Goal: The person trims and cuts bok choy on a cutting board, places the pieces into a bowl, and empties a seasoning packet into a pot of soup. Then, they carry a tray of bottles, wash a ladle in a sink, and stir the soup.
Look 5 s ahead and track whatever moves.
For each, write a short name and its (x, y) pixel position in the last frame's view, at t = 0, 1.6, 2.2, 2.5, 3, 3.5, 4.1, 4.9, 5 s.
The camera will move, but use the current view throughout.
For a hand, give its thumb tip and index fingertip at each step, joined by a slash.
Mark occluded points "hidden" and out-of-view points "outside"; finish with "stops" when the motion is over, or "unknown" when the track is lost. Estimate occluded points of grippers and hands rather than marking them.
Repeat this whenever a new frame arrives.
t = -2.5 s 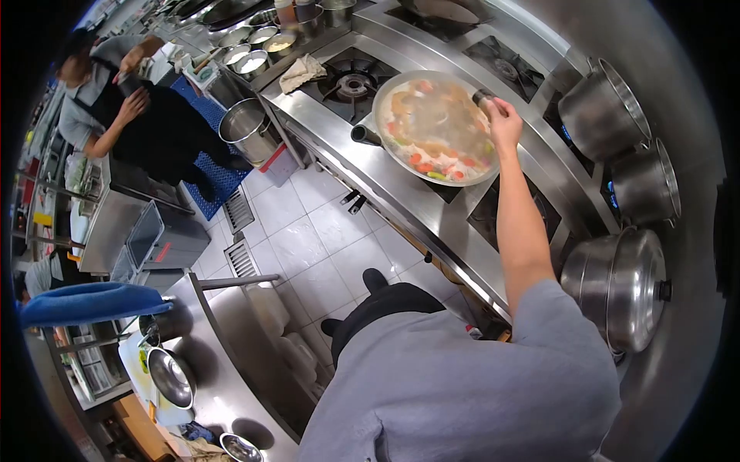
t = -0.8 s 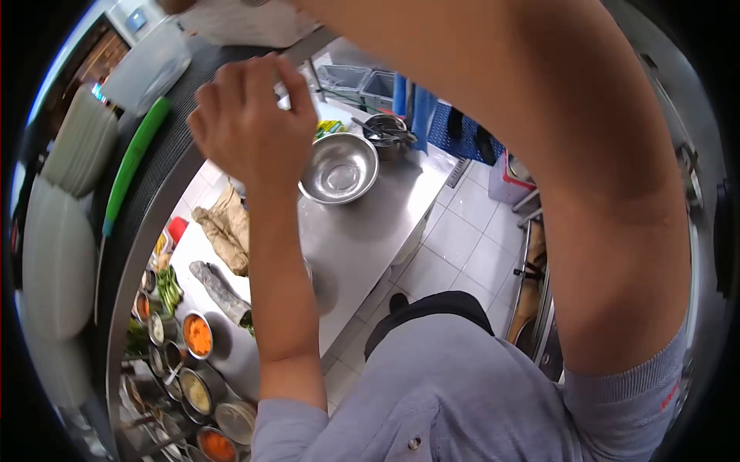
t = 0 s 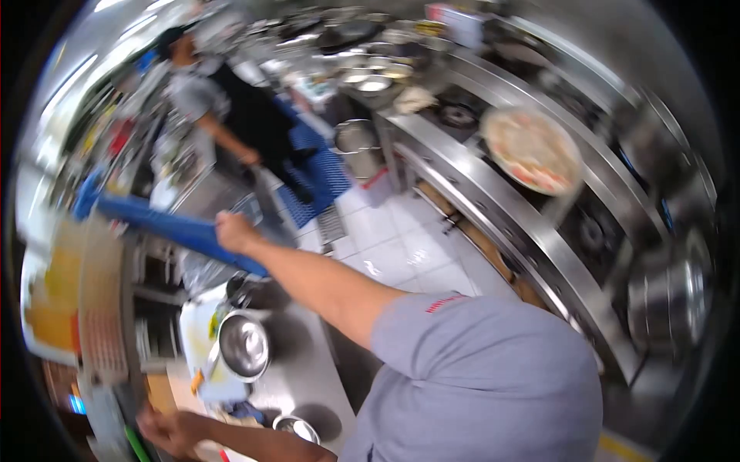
steel ladle with wooden handle: hidden (570, 372) (583, 364) (591, 391) (606, 444) hidden outside hidden hidden
left hand: (143, 410)/(140, 399) (372, 283)/(372, 279) (393, 377)/(389, 374) (393, 392)/(392, 385) (477, 345)/(471, 346) (506, 415)/(501, 409) outside unknown
right hand: (218, 221)/(221, 220) (520, 365)/(519, 367) (595, 340)/(600, 342) (627, 380)/(624, 387) outside unknown

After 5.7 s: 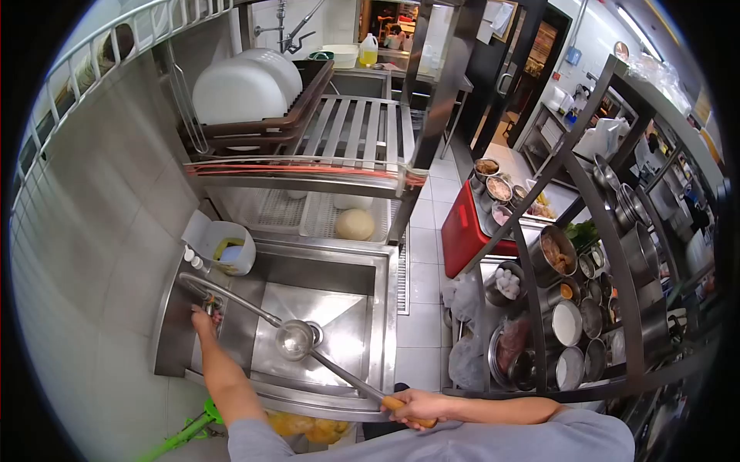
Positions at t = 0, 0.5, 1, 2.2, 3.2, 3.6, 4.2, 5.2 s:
steel ladle with wooden handle: (345, 374) (339, 379) (357, 380) (329, 378) (322, 377) (325, 384) (314, 360) (335, 386)
left hand: (193, 298)/(210, 302) (304, 335)/(304, 335) (295, 327)/(292, 325) (295, 340)/(300, 338) (284, 337)/(291, 338) (297, 347)/(303, 352) (277, 316)/(274, 315) (301, 331)/(307, 336)
right hand: (390, 417)/(382, 411) (371, 414)/(367, 409) (390, 408)/(384, 410) (269, 305)/(269, 305) (271, 285)/(270, 287) (256, 337)/(256, 335) (219, 242)/(216, 240) (274, 330)/(268, 331)

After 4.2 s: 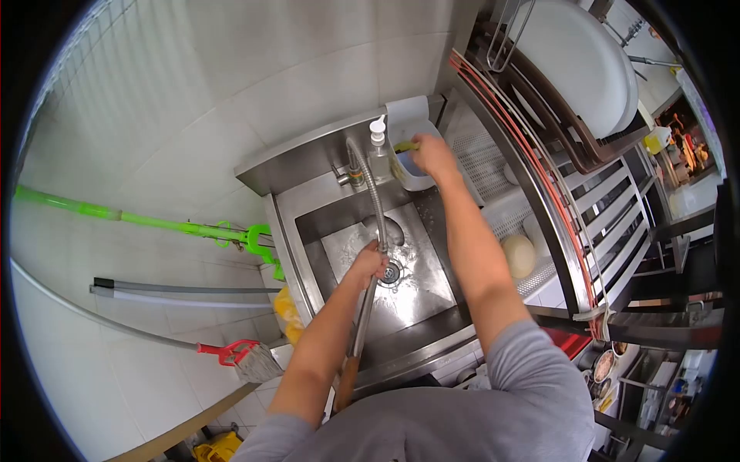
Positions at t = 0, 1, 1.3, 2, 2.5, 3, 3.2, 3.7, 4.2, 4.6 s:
steel ladle with wooden handle: (367, 310) (352, 343) (374, 312) (363, 331) (352, 341) (370, 331) (357, 335) (352, 335) (349, 336) (371, 311)
blue sponge: (410, 163) hidden hidden (402, 242) (383, 232) (405, 241) (384, 257) (380, 252) (385, 246) (413, 189)
left hand: (387, 250)/(386, 244) (388, 282)/(386, 289) (394, 294)/(388, 291) (393, 274)/(391, 284) (387, 282)/(384, 288) (393, 276)/(394, 283) (383, 281)/(379, 285) (374, 278)/(374, 286) (386, 279)/(378, 284) (390, 253)/(391, 258)
right hand: (416, 147)/(415, 141) (372, 259)/(367, 252) (375, 259)/(379, 260) (407, 246)/(408, 237) (385, 247)/(382, 237) (410, 236)/(412, 234) (395, 262)/(387, 252) (391, 258)/(389, 251) (394, 248)/(383, 240) (417, 197)/(431, 185)

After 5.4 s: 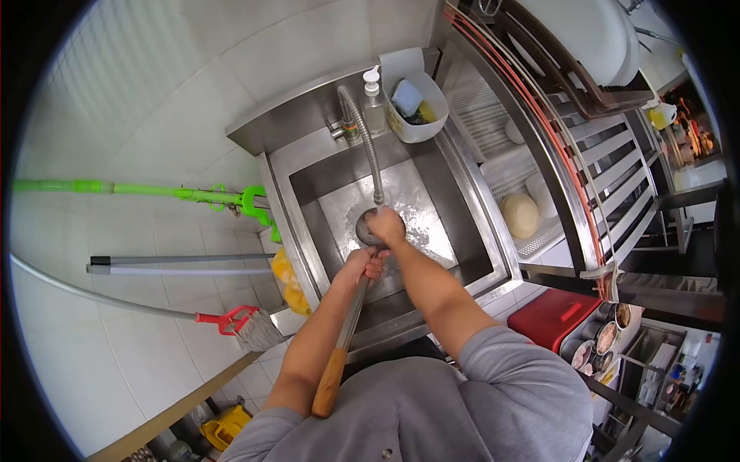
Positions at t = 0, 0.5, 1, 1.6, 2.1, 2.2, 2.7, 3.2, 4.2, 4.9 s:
steel ladle with wooden handle: (355, 310) (383, 277) (403, 235) (416, 250) (431, 264) (445, 269) (461, 274) (429, 290) (359, 316) (442, 281)
left hand: (373, 244)/(384, 252) (377, 213)/(385, 219) (386, 216)/(394, 223) (387, 206)/(395, 213) (391, 209)/(390, 202) (385, 194)/(383, 203) (401, 201)/(403, 208) (354, 211)/(376, 202) (378, 247)/(382, 249) (333, 151)/(334, 159)
right hand: (373, 210)/(376, 219) (387, 199)/(393, 204) (402, 234)/(407, 235) (418, 251)/(420, 256) (432, 266)/(437, 262) (447, 270)/(449, 264) (456, 274)/(457, 268) (433, 269)/(410, 292) (369, 215)/(373, 220) (464, 315)/(467, 291)

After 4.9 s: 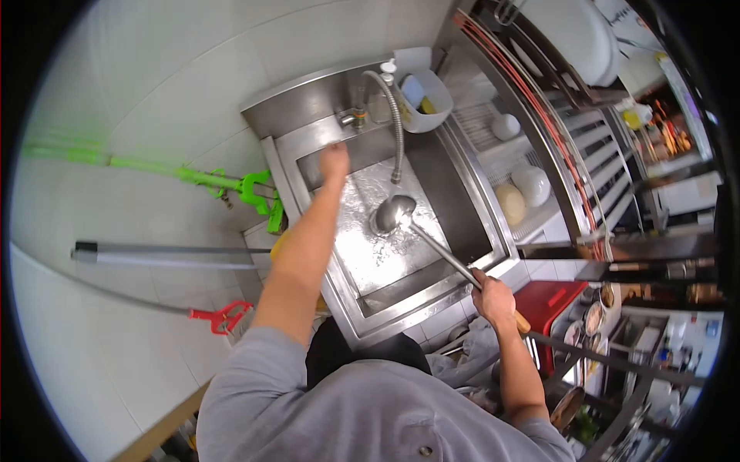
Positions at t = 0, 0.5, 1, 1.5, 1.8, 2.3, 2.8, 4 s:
steel ladle with wooden handle: (451, 259) (469, 325) (473, 351) (478, 355) (476, 368) (459, 385) (467, 378) (465, 386)
knotted bag of yellow food: (294, 254) (294, 254) (296, 260) (257, 281) (355, 242) (398, 247) (395, 237) (395, 237)
small bag of pale yellow food: hidden hidden hidden (296, 261) (296, 261) (296, 261) (294, 243) (421, 266)
left hand: (340, 139)/(340, 147) (351, 124)/(342, 110) (303, 245)/(294, 233) (254, 252)/(244, 248) (353, 239)/(337, 231) (414, 229)/(412, 224) (299, 244)/(292, 237) (363, 226)/(368, 219)
right hand: (475, 289)/(475, 267) (454, 363)/(468, 350) (447, 373)/(458, 365) (451, 381)/(464, 374) (445, 399)/(459, 393) (427, 409)/(440, 405) (441, 396)/(448, 391) (435, 403)/(445, 397)

